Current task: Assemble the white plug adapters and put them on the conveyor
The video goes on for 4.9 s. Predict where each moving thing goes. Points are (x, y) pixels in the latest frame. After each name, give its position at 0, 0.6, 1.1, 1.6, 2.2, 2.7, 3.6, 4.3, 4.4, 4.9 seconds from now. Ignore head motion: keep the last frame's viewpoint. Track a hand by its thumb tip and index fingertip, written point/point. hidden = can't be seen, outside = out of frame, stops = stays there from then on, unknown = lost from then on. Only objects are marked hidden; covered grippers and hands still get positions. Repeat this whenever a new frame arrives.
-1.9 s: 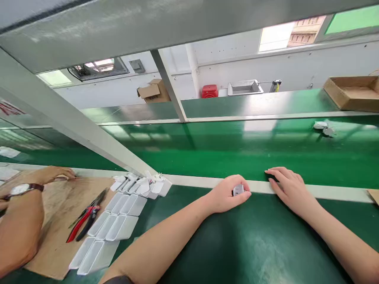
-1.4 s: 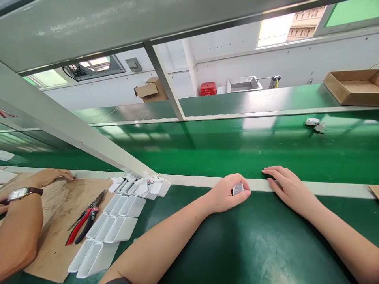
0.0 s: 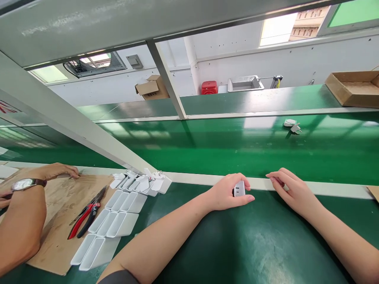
left hand: (255, 202)/(249, 191) (256, 204)/(251, 198) (255, 207)/(245, 184) (256, 205)/(246, 183) (256, 209)/(251, 190) stops
right hand: (273, 181)/(267, 179) (272, 183)/(265, 183) (259, 202)/(252, 198) (255, 204)/(253, 209) stops

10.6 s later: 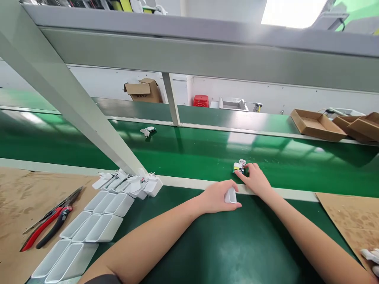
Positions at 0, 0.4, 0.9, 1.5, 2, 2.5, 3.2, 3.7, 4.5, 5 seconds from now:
white adapter housing: (230, 196) (230, 195) (229, 193) (229, 192) (228, 193) (227, 195) (226, 196) (227, 196) (227, 192) (226, 187)
circuit board with white plug: (240, 167) (237, 163) (247, 174) (242, 184) (240, 186) (240, 186) (239, 187) (244, 188) (243, 194) (244, 188)
left hand: (241, 208)/(237, 194) (241, 208)/(237, 193) (239, 209)/(233, 191) (239, 204)/(235, 189) (235, 204)/(234, 188) (234, 205)/(235, 189) (232, 208)/(235, 190) (236, 208)/(238, 191) (236, 208)/(232, 191) (236, 201)/(230, 187)
right hand: (237, 172)/(244, 170) (233, 170)/(236, 166) (252, 178)/(242, 174) (240, 198)/(240, 181) (237, 202)/(238, 184) (237, 202)/(237, 186) (236, 204)/(237, 186) (240, 203)/(242, 188) (234, 214)/(238, 194) (237, 202)/(242, 188)

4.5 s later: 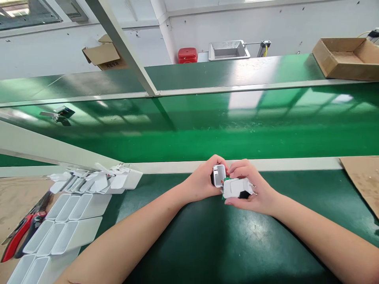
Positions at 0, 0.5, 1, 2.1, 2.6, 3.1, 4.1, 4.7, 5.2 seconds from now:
circuit board with white plug: (237, 188) (240, 175) (241, 166) (238, 171) (239, 171) (239, 172) (238, 171) (238, 171) (238, 168)
left hand: (231, 194)/(226, 172) (231, 186)/(223, 168) stops
right hand: (228, 202)/(232, 179) (232, 188)/(238, 170) (242, 172)/(242, 162) (236, 179)/(241, 168) (240, 174)/(241, 167) (241, 173)/(241, 168) (241, 170)/(239, 168) (240, 171)/(239, 167) (238, 176)/(243, 161)

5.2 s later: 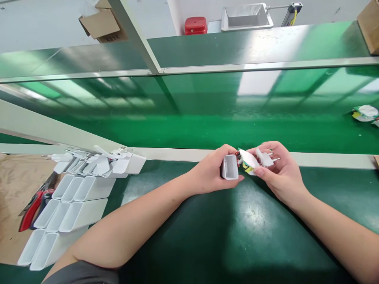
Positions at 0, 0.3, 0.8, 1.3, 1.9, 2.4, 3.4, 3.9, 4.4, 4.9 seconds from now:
white adapter housing: (230, 166) (227, 164) (228, 171) (226, 174) stops
circuit board with white plug: (252, 161) (255, 161) (252, 172) (247, 178) (246, 180) (246, 182) (248, 178) (247, 175) stops
left hand: (244, 182)/(236, 162) (240, 179)/(235, 159) (236, 188)/(238, 163) (240, 195)/(240, 166) (244, 198)/(242, 168) (244, 199)/(242, 170) (246, 198)/(240, 170) (245, 197)/(241, 169) (241, 193)/(241, 170) (241, 192)/(242, 169)
right hand: (252, 169)/(258, 152) (253, 173)/(265, 151) (246, 189)/(272, 170) (242, 194)/(261, 180) (242, 194)/(255, 186) (238, 199)/(254, 180) (236, 192)/(247, 164) (236, 190)/(240, 164) (241, 188)/(246, 168) (241, 188)/(246, 167)

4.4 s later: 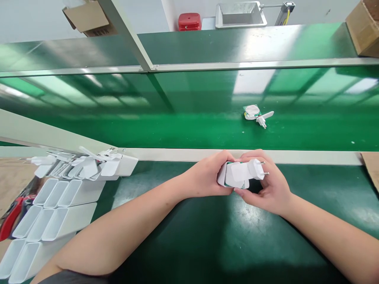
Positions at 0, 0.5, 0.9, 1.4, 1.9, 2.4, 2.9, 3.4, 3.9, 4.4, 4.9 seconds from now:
left hand: (236, 192)/(235, 169) (235, 192)/(237, 169) (235, 190)/(239, 169) (240, 193)/(242, 174) (239, 192)/(237, 173) (238, 192)/(237, 172) (240, 192)/(238, 173) (240, 192)/(239, 175) (240, 193)/(239, 174) (239, 193)/(239, 174) (235, 193)/(236, 168)

